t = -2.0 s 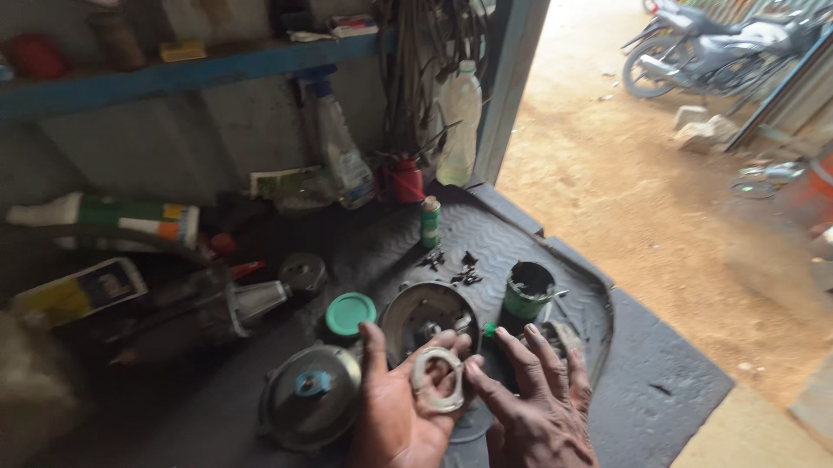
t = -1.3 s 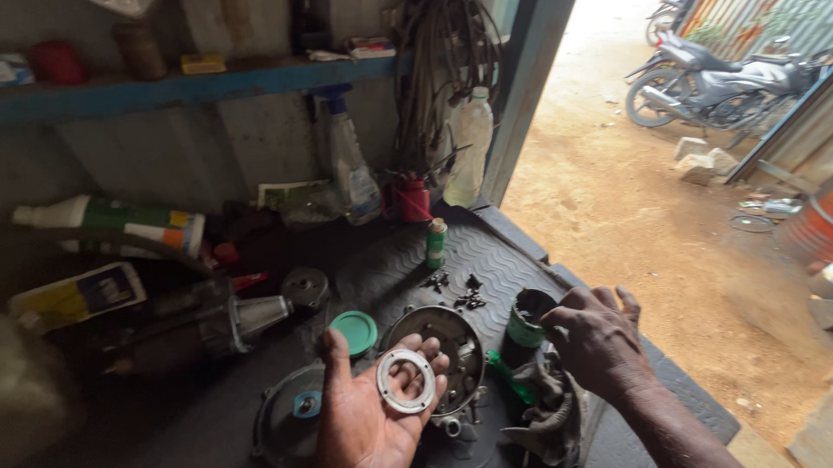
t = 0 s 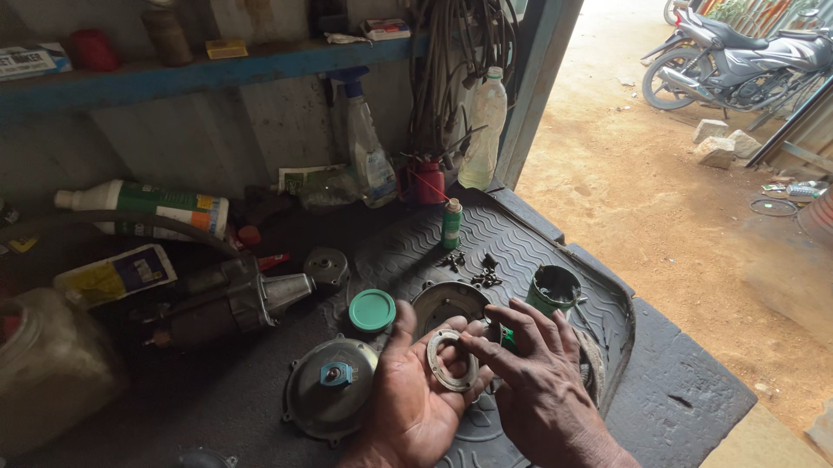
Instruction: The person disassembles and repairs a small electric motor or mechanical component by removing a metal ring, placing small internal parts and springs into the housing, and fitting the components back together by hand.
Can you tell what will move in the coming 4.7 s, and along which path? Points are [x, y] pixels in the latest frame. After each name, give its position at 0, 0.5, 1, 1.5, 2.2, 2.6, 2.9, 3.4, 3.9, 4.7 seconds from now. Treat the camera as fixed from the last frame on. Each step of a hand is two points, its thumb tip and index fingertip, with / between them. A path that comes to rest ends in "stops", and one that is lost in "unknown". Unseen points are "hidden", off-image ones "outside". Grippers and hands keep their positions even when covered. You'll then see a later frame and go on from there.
flat metal ring: [452, 360] [443, 358] [458, 373] [454, 375] [451, 366] [451, 364] [460, 353] [451, 407] [443, 432] hidden
green grease tub: [553, 291] [553, 291] [553, 291] [553, 291] [553, 291] [553, 291] [553, 291] [553, 291] [553, 291] [507, 232]
left hand: [394, 305]/[464, 316] [412, 324]/[447, 315] [382, 310]/[473, 325] [375, 311]/[473, 330] [421, 326]/[479, 335] [421, 327]/[472, 333] [426, 320]/[482, 330] [410, 347]/[461, 362] [434, 398]/[444, 398] [412, 415]/[400, 396]
right hand: [510, 389]/[462, 334] [506, 421]/[467, 359] [487, 418]/[438, 381] [521, 440]/[483, 380] [473, 413]/[436, 339] [491, 415]/[460, 326] [471, 415]/[438, 325] [475, 436]/[466, 413] [507, 435]/[485, 425] [500, 243]/[521, 179]

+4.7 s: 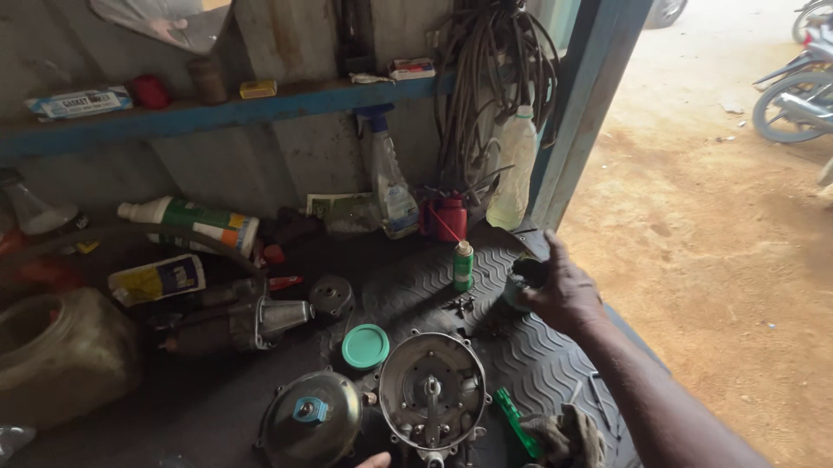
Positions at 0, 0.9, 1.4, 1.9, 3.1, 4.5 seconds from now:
flat metal ring: hidden [450, 467] [577, 441] [592, 452] [541, 376] [501, 367]
round open metal housing: [432, 391] [432, 391] [442, 387] [471, 396] stops
left hand: [406, 457]/[401, 432] outside/[441, 411] [416, 343]/[413, 329] [470, 347]/[464, 337] [473, 384]/[463, 333] [473, 386]/[464, 330]
right hand: [517, 293]/[550, 226] outside/[476, 447] [586, 427]/[586, 407] [593, 435]/[595, 419] [566, 382]/[558, 361] [522, 366]/[516, 350]

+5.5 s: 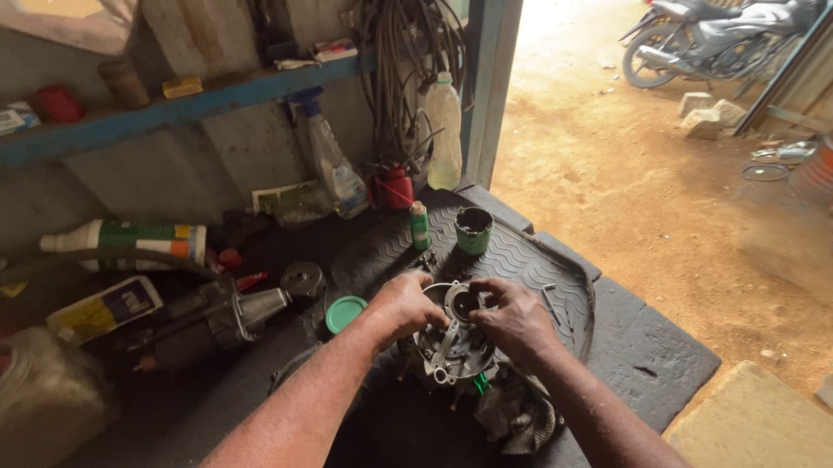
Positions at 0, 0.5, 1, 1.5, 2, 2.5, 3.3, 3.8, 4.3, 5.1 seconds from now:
flat metal ring: [465, 303] [462, 304] [467, 311] [466, 312] [466, 316] [464, 321] [461, 324] [449, 336] [441, 342] [452, 337]
left hand: [446, 325]/[431, 282] [443, 327]/[429, 283] [445, 329]/[428, 279] [444, 328]/[427, 275] [443, 326]/[429, 276] [440, 325]/[429, 277] [434, 341]/[429, 275] [440, 306]/[432, 276] [441, 286]/[445, 292] [414, 304]/[425, 300]
right hand: [473, 315]/[473, 286] [463, 309]/[469, 290] [472, 303]/[476, 302] [470, 303]/[475, 298] [471, 307]/[477, 303] [467, 312]/[473, 305] [466, 315]/[473, 308] [457, 325]/[464, 321] [465, 330]/[465, 316] [495, 355]/[496, 325]

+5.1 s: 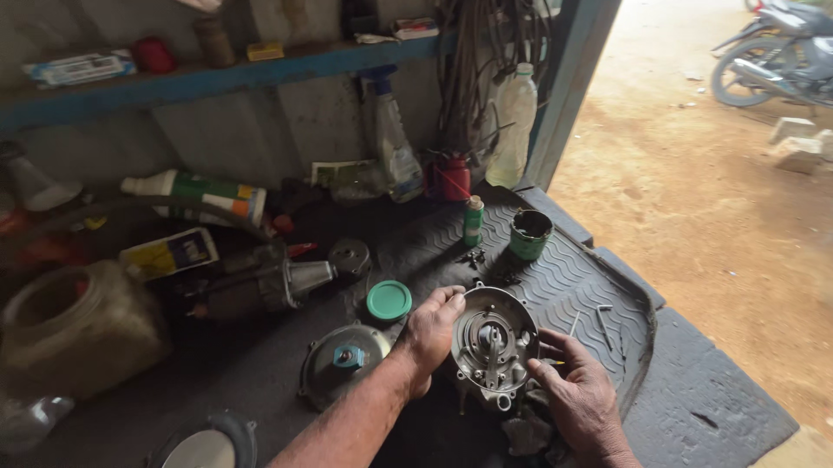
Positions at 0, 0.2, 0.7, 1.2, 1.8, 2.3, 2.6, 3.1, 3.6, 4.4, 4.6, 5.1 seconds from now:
flat metal ring: [489, 338] [489, 338] [489, 338] [487, 340] [484, 343] [482, 345] [477, 349] [479, 349] [478, 347] [478, 334] [474, 328] [452, 305]
round open metal housing: [493, 339] [495, 336] [497, 337] [496, 332] [493, 336] [489, 337] [486, 340] [486, 340] [486, 340] [486, 330] [482, 326] [454, 306]
dirty grey rag: [531, 429] [531, 429] [531, 429] [531, 429] [531, 429] [531, 429] [531, 429] [531, 429] [531, 429] [531, 429] [531, 429] [536, 411]
left hand: [459, 297]/[468, 294] [472, 297]/[475, 291] [476, 321]/[470, 294] [484, 323]/[468, 291] [477, 327]/[465, 291] [477, 328]/[462, 292] [471, 327]/[461, 293] [471, 330]/[459, 294] [471, 321]/[460, 293] [468, 320]/[466, 288] [465, 313]/[465, 281] [435, 301]/[430, 271]
right hand: [533, 362]/[538, 332] [530, 359]/[537, 329] [515, 362]/[525, 332] [518, 364]/[523, 332] [512, 374]/[516, 338] [505, 377]/[511, 334] [505, 382]/[507, 345] [506, 385]/[507, 350] [497, 384]/[503, 340] [506, 369]/[509, 332] [502, 359]/[506, 323] [509, 449]/[514, 407]

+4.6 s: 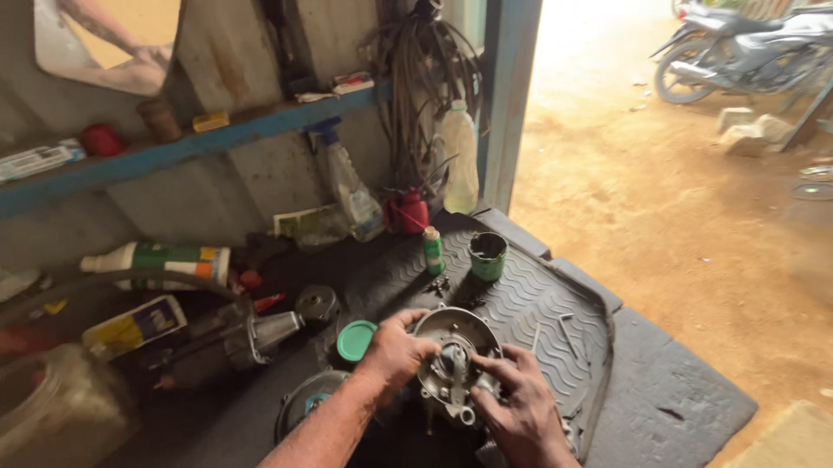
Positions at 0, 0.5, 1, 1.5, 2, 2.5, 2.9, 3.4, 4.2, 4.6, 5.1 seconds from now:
flat metal ring: [452, 359] [428, 339] [416, 366] [408, 385] [410, 394] [404, 394] [405, 392] [404, 392] [410, 378] stops
round open metal housing: [456, 356] [430, 339] [419, 366] [409, 381] [411, 390] [405, 392] [405, 393] [407, 394] [412, 379] stops
dirty grey rag: [501, 448] [517, 436] [528, 414] [511, 434] stops
bunch of small dark screws: [454, 291] [454, 291] [454, 291] [454, 291] [453, 296] [514, 331] [522, 341] stops
yellow-handled screwdriver: [535, 342] [535, 342] [535, 342] [535, 342] [535, 342] [546, 366] [555, 384] [554, 393] [544, 386] stops
small dark screw: hidden hidden hidden hidden hidden [497, 296] [497, 296] [497, 296] [497, 296] [503, 293] [407, 343]
left hand: [437, 346]/[437, 312] [409, 336]/[403, 307] [396, 364]/[384, 330] [386, 382]/[374, 351] [386, 393]/[375, 360] [380, 391]/[372, 356] [383, 389]/[375, 355] [383, 386]/[374, 353] [391, 371]/[379, 346] stops
right hand: [477, 388]/[478, 350] outside/[499, 435] [545, 427]/[531, 410] [505, 332]/[503, 325] [443, 305]/[429, 289] [501, 346]/[496, 333] [538, 409]/[536, 394] [507, 440]/[522, 429] [533, 338]/[527, 334] [506, 297]/[503, 291] [431, 356]/[422, 341]

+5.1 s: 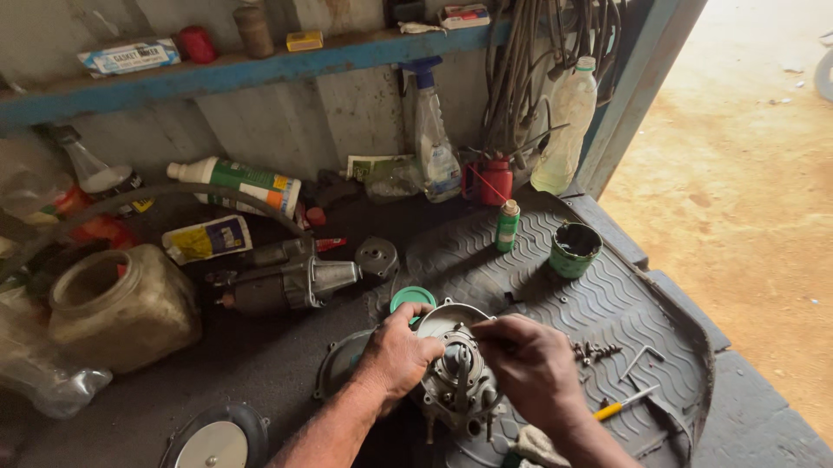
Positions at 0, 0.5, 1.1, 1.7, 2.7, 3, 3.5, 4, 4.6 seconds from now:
round open metal housing: [461, 360] [452, 364] [453, 364] [452, 364] [450, 366] [448, 366] [450, 369] [450, 365] [444, 363]
small dark screw: [461, 326] [442, 344] [440, 344] [439, 343] [442, 341] [443, 340] hidden hidden hidden
left hand: [438, 349]/[431, 313] [436, 354]/[429, 310] [433, 352]/[430, 311] [415, 316]/[437, 302] stops
right hand: [484, 347]/[477, 328] [451, 345]/[451, 336] [445, 346]/[449, 337] [443, 341]/[447, 335] [428, 344]/[443, 336] [434, 346]/[445, 337] [435, 347]/[444, 333] [437, 343]/[444, 323] [430, 341]/[440, 321]

